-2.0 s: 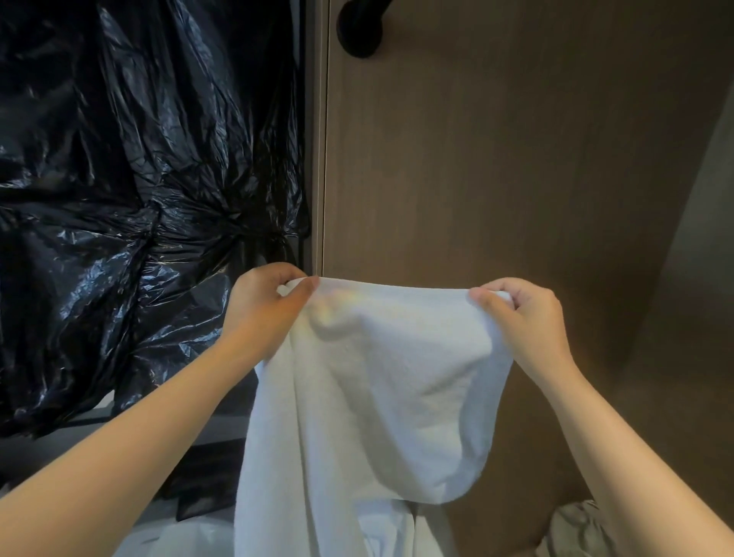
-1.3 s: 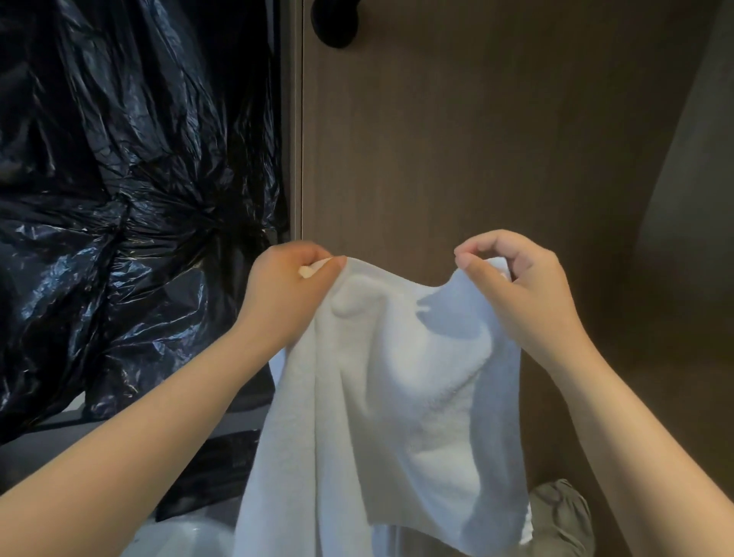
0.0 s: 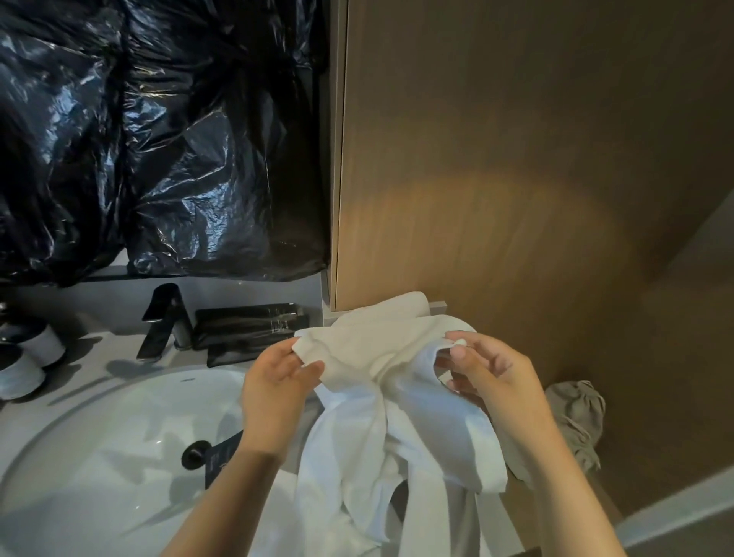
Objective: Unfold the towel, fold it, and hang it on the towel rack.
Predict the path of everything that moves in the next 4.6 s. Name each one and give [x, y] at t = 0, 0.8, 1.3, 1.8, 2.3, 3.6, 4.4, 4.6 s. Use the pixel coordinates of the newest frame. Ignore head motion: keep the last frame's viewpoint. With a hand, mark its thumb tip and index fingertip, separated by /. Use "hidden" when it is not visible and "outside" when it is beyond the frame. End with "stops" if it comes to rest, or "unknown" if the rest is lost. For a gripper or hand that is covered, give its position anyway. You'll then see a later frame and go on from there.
white hand towel: [390, 419] [371, 433] [370, 442] [373, 445] [369, 449] [351, 371] [393, 257] [402, 220]
left hand: [317, 364]/[312, 343] [338, 329]/[356, 325] [353, 349]/[372, 346] [365, 360]/[381, 356] [359, 352]/[374, 359] [269, 226]/[278, 225] [239, 91]/[245, 89] [240, 32]/[249, 40]
right hand: [453, 347]/[442, 338] [393, 343]/[390, 356] [378, 352]/[376, 357] [379, 354]/[379, 356] [384, 352]/[368, 327] [460, 323]/[484, 358] [574, 148]/[573, 146] [603, 78]/[604, 40]

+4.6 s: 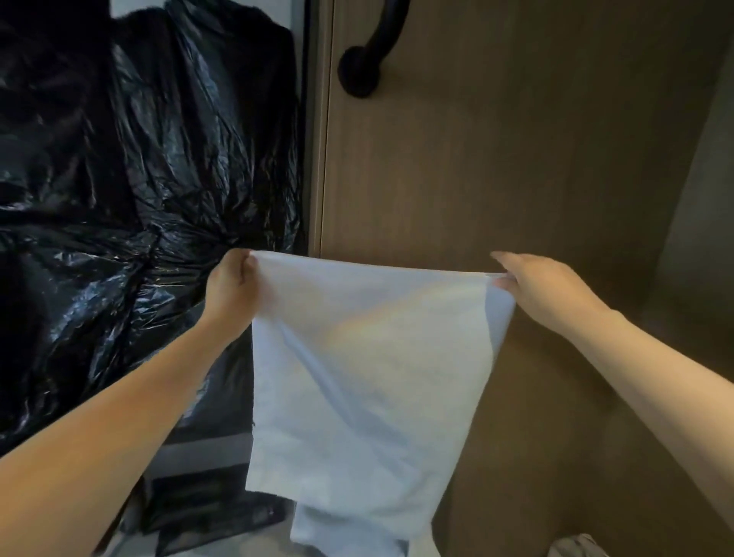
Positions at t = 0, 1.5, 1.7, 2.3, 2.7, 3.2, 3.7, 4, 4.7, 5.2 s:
white hand towel: [367, 385] outside outside outside [389, 542] [405, 469] [389, 403] [385, 366] [388, 395] [361, 501]
left hand: [244, 258]/[250, 258] [368, 460]/[377, 464] [370, 471]/[378, 472] [378, 503]/[371, 506] [354, 510]/[346, 527] [305, 439]/[301, 459] [285, 295]/[283, 315] [287, 265]/[282, 272] [292, 278]/[284, 285] [363, 398]/[352, 404]
right hand: [497, 279]/[492, 255] [392, 470]/[381, 464] [388, 484]/[385, 490] [391, 464]/[388, 479] [437, 384]/[430, 393] [486, 310]/[479, 321] [520, 280]/[511, 295] [527, 265]/[516, 273] [524, 295]/[516, 305] [421, 417]/[418, 406]

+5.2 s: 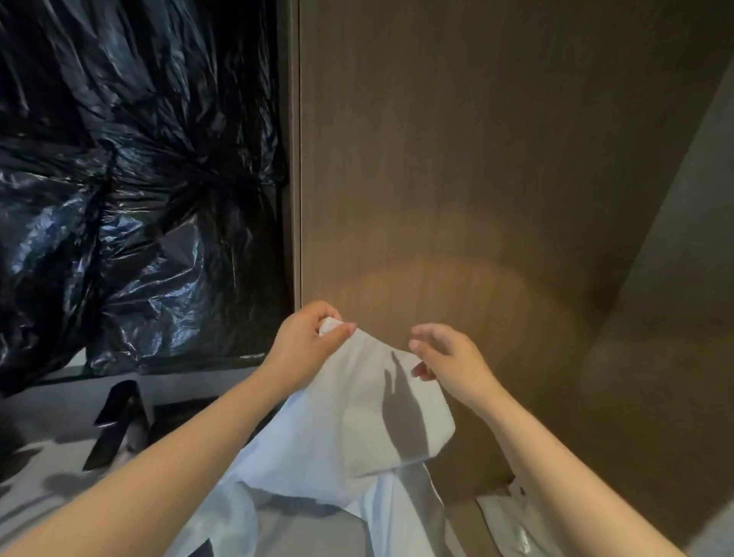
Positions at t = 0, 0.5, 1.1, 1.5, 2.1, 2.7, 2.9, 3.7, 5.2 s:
white hand towel: [350, 419] [340, 470] [340, 479] [344, 478] [341, 469] [370, 393] [377, 361] [379, 310] [386, 410]
left hand: [351, 324]/[340, 330] [350, 400]/[342, 402] [327, 436]/[319, 429] [335, 432]/[333, 430] [333, 423]/[332, 430] [320, 405]/[317, 416] [304, 382]/[298, 399] [250, 208]/[248, 211] [321, 300]/[325, 310]
right hand: [412, 342]/[409, 332] [364, 400]/[363, 411] [351, 406]/[351, 415] [353, 404]/[351, 419] [347, 390]/[340, 390] [411, 267]/[401, 273] [442, 215]/[431, 218] [517, 177]/[505, 191] [455, 293]/[455, 299]

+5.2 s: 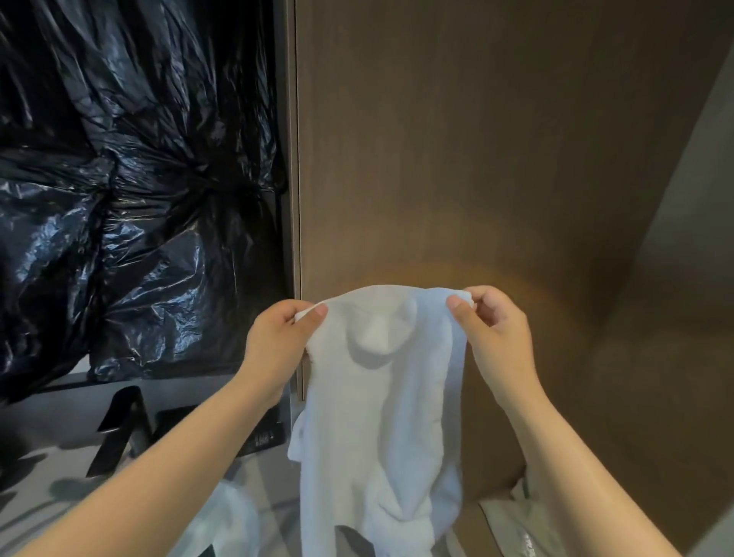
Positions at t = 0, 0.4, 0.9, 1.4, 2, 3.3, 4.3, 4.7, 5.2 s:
white hand towel: [384, 413] [366, 448] [356, 452] [343, 438] [325, 431] [319, 424] [321, 442] [324, 449] [329, 459]
left hand: [320, 305]/[324, 315] [347, 337]/[355, 329] [335, 348]/[342, 335] [333, 325]/[344, 308] [327, 318]/[339, 297] [292, 329]/[299, 298] [282, 335]/[286, 308] [280, 335]/[284, 309] [284, 343]/[290, 315]
right hand: [451, 296]/[452, 303] [387, 335]/[390, 328] [374, 356]/[358, 333] [344, 325]/[361, 326] [352, 319]/[346, 321] [372, 377]/[355, 365] [369, 395]/[381, 419] [365, 386]/[368, 398] [364, 385]/[381, 403]

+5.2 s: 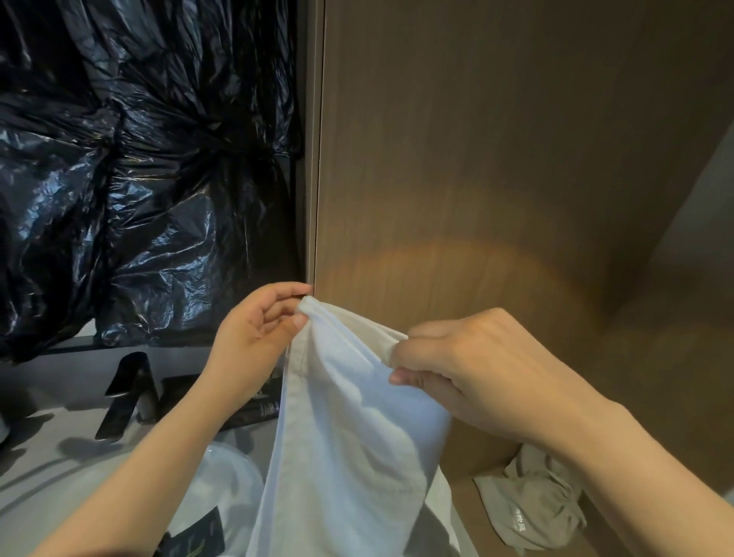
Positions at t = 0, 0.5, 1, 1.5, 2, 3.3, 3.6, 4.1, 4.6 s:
white hand towel: [350, 436] [345, 436] [351, 419] [352, 383] [348, 402] [379, 420] [407, 420] [394, 409] [366, 471]
left hand: [302, 317]/[309, 288] [299, 317]/[305, 290] [295, 307]/[294, 286] [314, 269]/[312, 255] [309, 278]/[308, 268] [395, 290]/[382, 274] [398, 324]/[394, 299] [365, 354]/[357, 356] [345, 385]/[338, 399]
right hand: [393, 364]/[408, 383] [381, 373]/[415, 393] [434, 335]/[433, 339] [455, 333]/[461, 308] [463, 341]/[460, 339] [428, 294]/[427, 318] [450, 273]/[451, 302] [427, 262]/[438, 293] [472, 323]/[488, 367]

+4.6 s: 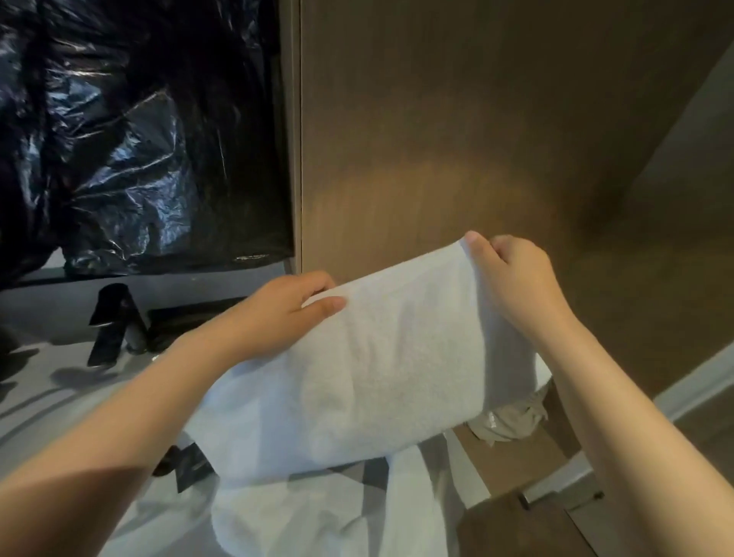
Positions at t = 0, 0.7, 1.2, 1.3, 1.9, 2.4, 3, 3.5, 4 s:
white hand towel: [367, 373] [410, 465] [372, 473] [365, 477] [346, 483] [348, 487] [361, 504] [361, 480] [358, 475]
left hand: [343, 296]/[336, 310] [400, 384]/[394, 388] [325, 419]/[318, 432] [307, 427]/[295, 442] [301, 426]/[305, 446] [301, 437]/[309, 456] [289, 437]/[309, 479] [288, 432]/[312, 447] [290, 406]/[308, 414]
right hand: [470, 231]/[484, 274] [492, 370]/[494, 387] [417, 388]/[409, 382] [397, 393]/[388, 384] [351, 392]/[358, 396] [349, 396]/[352, 406] [351, 415]/[354, 412] [358, 392]/[362, 403] [337, 400]/[340, 411]

